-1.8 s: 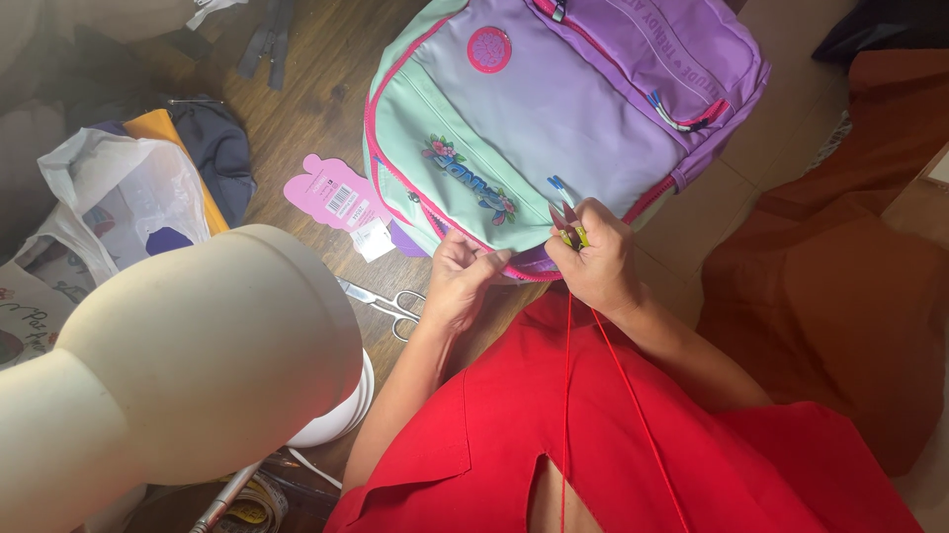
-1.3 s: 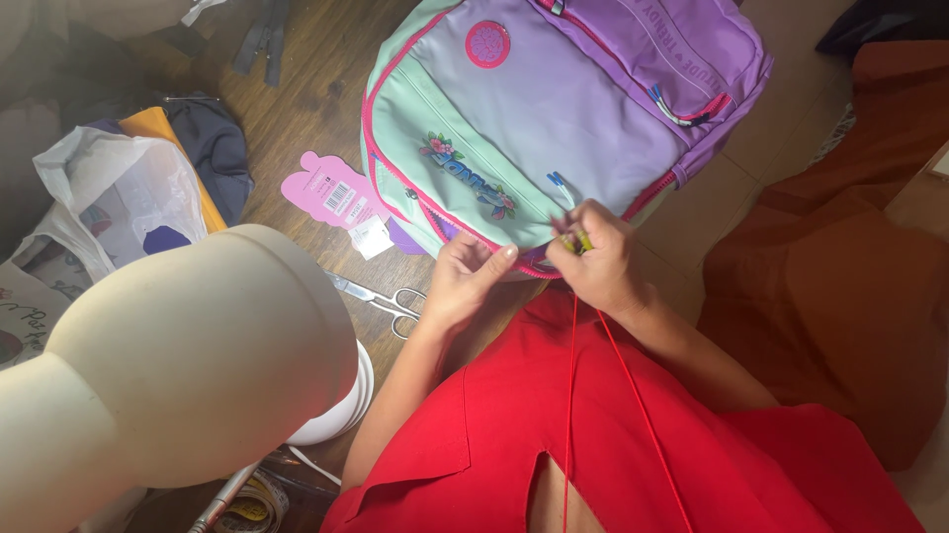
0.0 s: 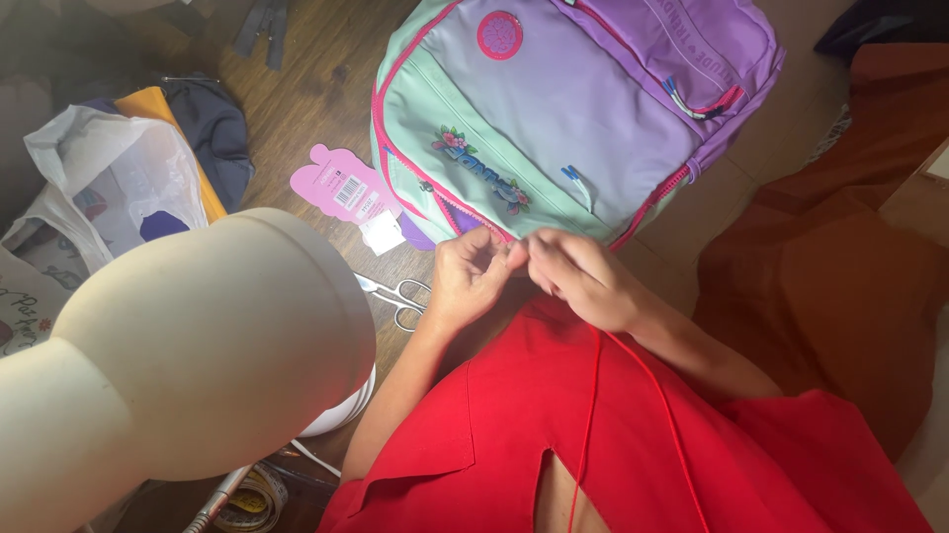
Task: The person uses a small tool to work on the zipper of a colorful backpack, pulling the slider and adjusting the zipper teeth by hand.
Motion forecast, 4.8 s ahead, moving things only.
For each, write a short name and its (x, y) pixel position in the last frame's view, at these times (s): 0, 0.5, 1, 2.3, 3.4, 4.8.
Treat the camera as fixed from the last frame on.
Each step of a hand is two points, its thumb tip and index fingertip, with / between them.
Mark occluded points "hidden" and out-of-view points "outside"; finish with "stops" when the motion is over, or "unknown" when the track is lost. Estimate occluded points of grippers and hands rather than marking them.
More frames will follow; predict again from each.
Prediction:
purple and mint backpack: (572, 108) (570, 110) (553, 121) stops
yellow thread snips: (546, 255) (554, 256) (564, 266) (555, 256) (559, 259) (546, 261)
right hand: (530, 232)/(533, 284) (547, 239)/(533, 266) (553, 242)/(542, 271) (548, 242)/(549, 275) (556, 245)/(556, 277) (539, 250)/(539, 277)

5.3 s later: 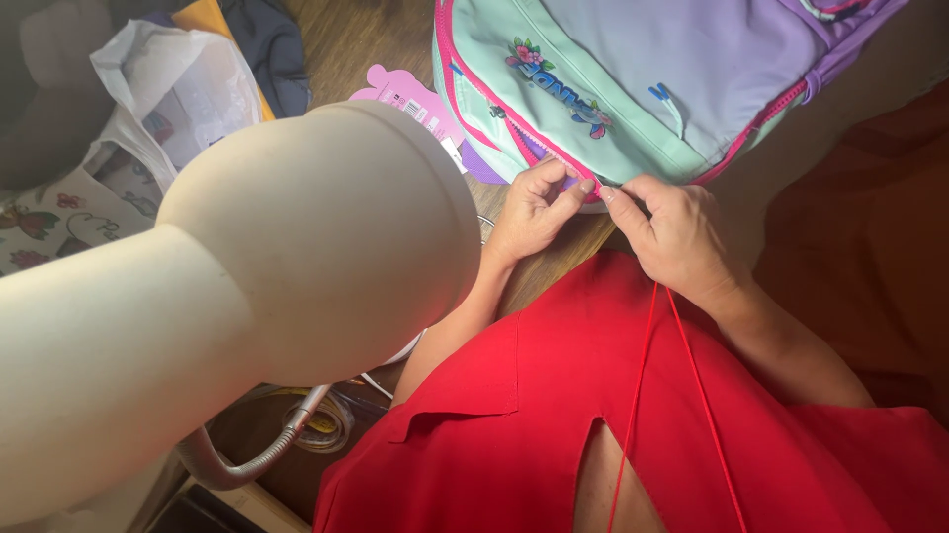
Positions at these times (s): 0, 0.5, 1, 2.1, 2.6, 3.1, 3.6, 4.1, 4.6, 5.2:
purple and mint backpack: (652, 44) (658, 45) (659, 38) (651, 38) (652, 31) (667, 21) (667, 18) (670, 16) (665, 21) (675, 19)
yellow thread snips: (629, 198) (625, 203) (620, 194) (621, 192) (620, 192) (616, 193) (617, 193) (621, 222) (628, 208) (610, 281)
left hand: (594, 185)/(585, 198) (591, 187)/(585, 198) (587, 189)/(580, 198) (573, 179)/(579, 187) (571, 172)/(574, 186) (573, 172)/(577, 186) (574, 173)/(576, 186) (568, 174)/(572, 186) (564, 174)/(570, 176) (565, 171)/(566, 180)
right hand: (609, 191)/(618, 204) (609, 199)/(612, 211) (601, 185)/(606, 202) (603, 186)/(607, 198) (599, 189)/(611, 193) (599, 193)/(606, 199) (597, 191)/(606, 199) (597, 229)/(619, 230) (592, 215)/(609, 181) (591, 164)/(589, 161)

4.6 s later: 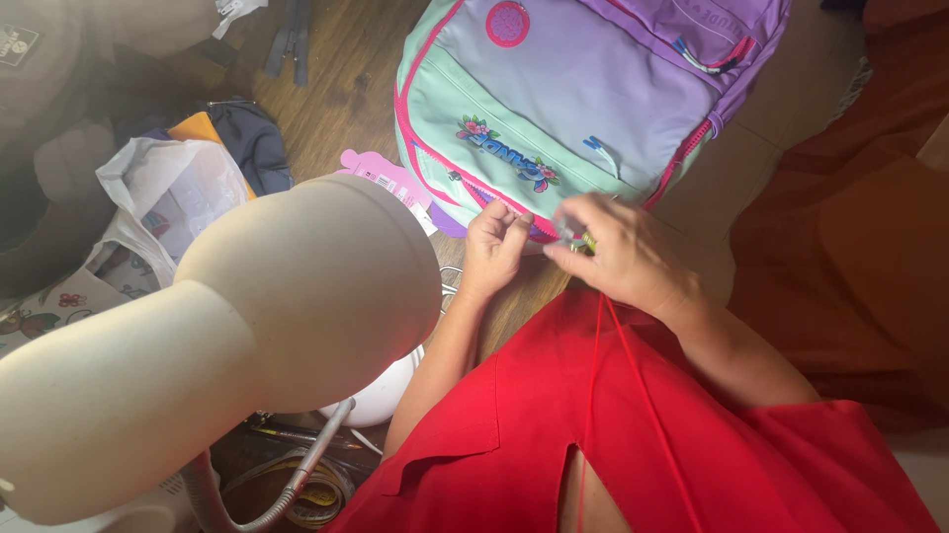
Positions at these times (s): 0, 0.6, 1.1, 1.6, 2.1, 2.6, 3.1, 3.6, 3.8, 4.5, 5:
purple and mint backpack: (584, 86) (589, 84) (590, 84) (587, 85) (581, 95) (570, 109) (579, 106) (577, 104) (579, 102) (576, 102) (589, 92)
yellow thread snips: (580, 238) (577, 305) (577, 305) (585, 306) (582, 234) (581, 233) (573, 230) (582, 236) (577, 233) stops
left hand: (524, 219)/(530, 220) (524, 216)/(526, 223) (532, 205)/(527, 200) (521, 206)/(519, 212) (534, 216)/(531, 214) (530, 217)/(524, 215) (533, 225)/(530, 220) (538, 220)/(537, 216) (540, 221)/(537, 218) (539, 220)/(537, 217) (538, 228)/(538, 226)
right hand: (551, 249)/(560, 218) (542, 206)/(541, 204) (555, 205)/(559, 208) (588, 327)/(610, 321) (575, 218)/(577, 235) (580, 221)/(588, 256) (568, 212)/(577, 255) (574, 218)/(583, 255) (569, 215)/(579, 252) (560, 219)/(575, 256) (564, 230)/(585, 259)

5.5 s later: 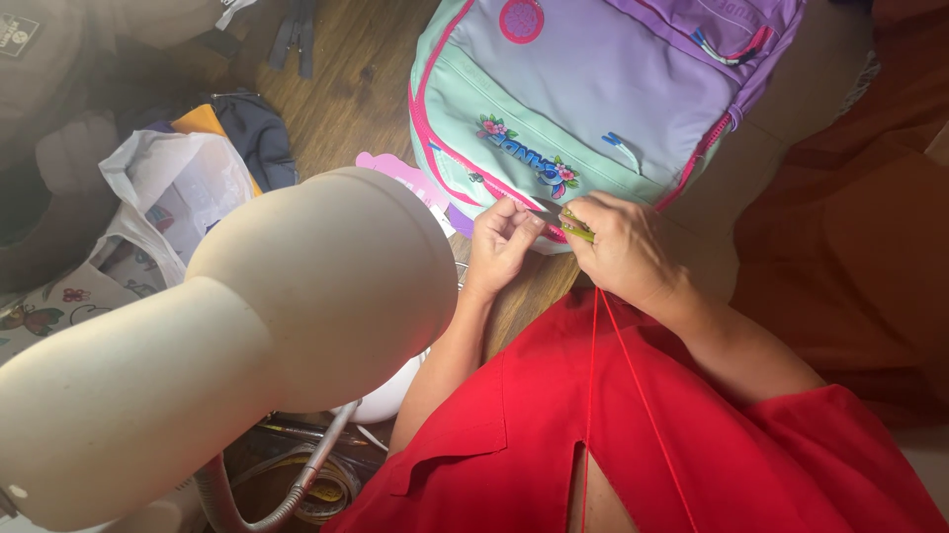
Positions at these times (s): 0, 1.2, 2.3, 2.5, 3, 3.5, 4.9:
purple and mint backpack: (599, 86) (599, 81) (583, 106) (586, 101) (588, 95) (600, 83) (597, 80)
left hand: (546, 216)/(543, 219) (535, 199)/(530, 209) (539, 203)/(535, 202) (538, 208)/(534, 207) (543, 208)/(542, 206) (540, 216)/(539, 212) (543, 208)/(536, 200)
right hand: (569, 223)/(566, 221) (555, 212)/(563, 206) (572, 202)/(578, 248) (569, 202)/(577, 247) (562, 209)/(579, 240) (556, 225)/(573, 245) (561, 214)/(571, 211)

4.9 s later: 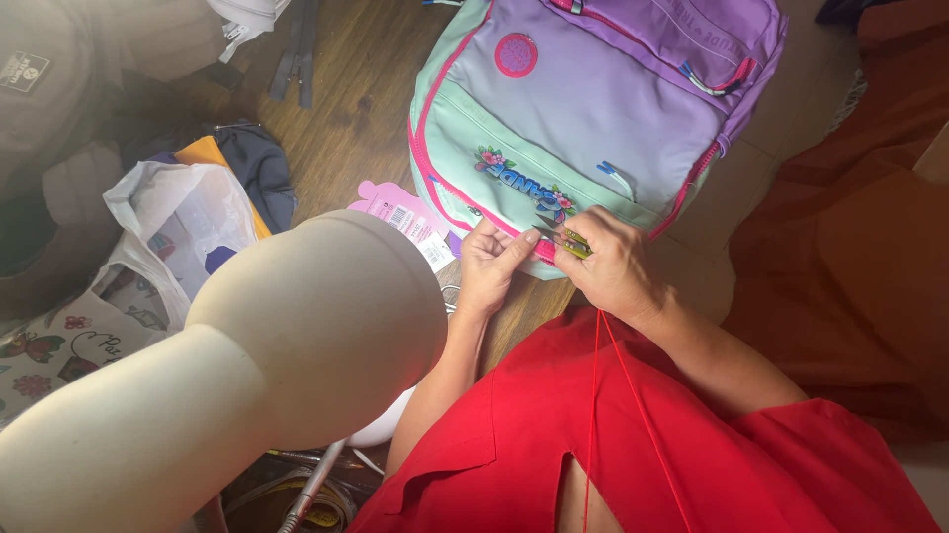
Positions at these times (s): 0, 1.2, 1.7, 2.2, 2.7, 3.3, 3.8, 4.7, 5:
right hand: (557, 240)/(567, 238) (556, 243)/(573, 240) (556, 241)/(568, 241) (567, 231)/(581, 234) (561, 241)/(578, 241) (571, 225)/(586, 274) (563, 215)/(583, 262) (566, 227)/(570, 260) (570, 221)/(573, 260)

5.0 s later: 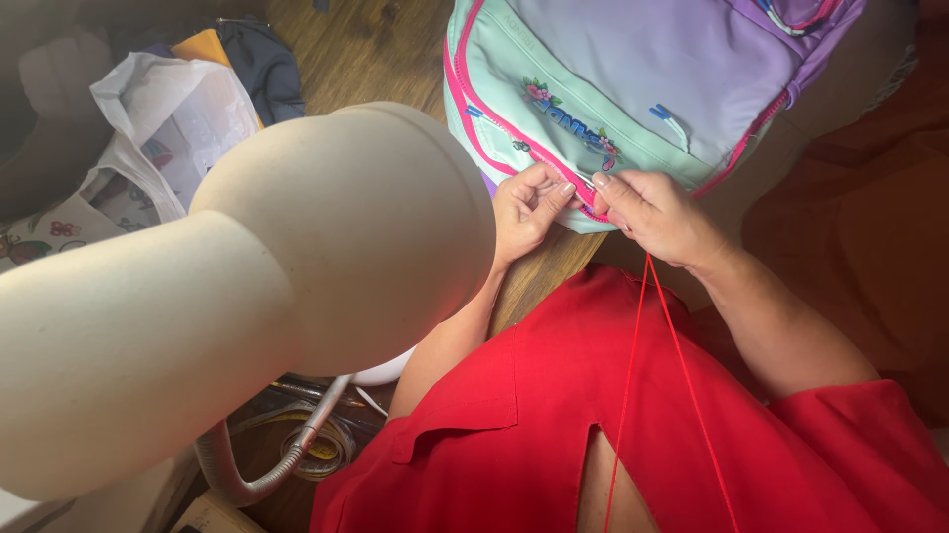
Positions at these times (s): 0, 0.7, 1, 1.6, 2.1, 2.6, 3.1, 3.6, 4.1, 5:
yellow thread snips: (607, 194) (597, 199) (597, 202) (595, 191) (606, 158) (624, 177) (607, 197) (622, 204) (617, 197) (613, 192)
left hand: (569, 188)/(575, 189) (573, 183)/(578, 193) (570, 178)/(577, 194) (563, 183)/(564, 197) (559, 191)/(557, 207) (562, 169)/(562, 176) (568, 176)/(564, 182) (567, 176)/(570, 177) stops
right hand: (607, 171)/(603, 215) (595, 189)/(597, 209) (594, 195)/(599, 212) (586, 196)/(583, 177) (593, 150)/(606, 156) (608, 175)/(622, 171) (600, 190)/(584, 188) (624, 185)/(610, 220) (609, 178)/(618, 226) (601, 173)/(605, 214)

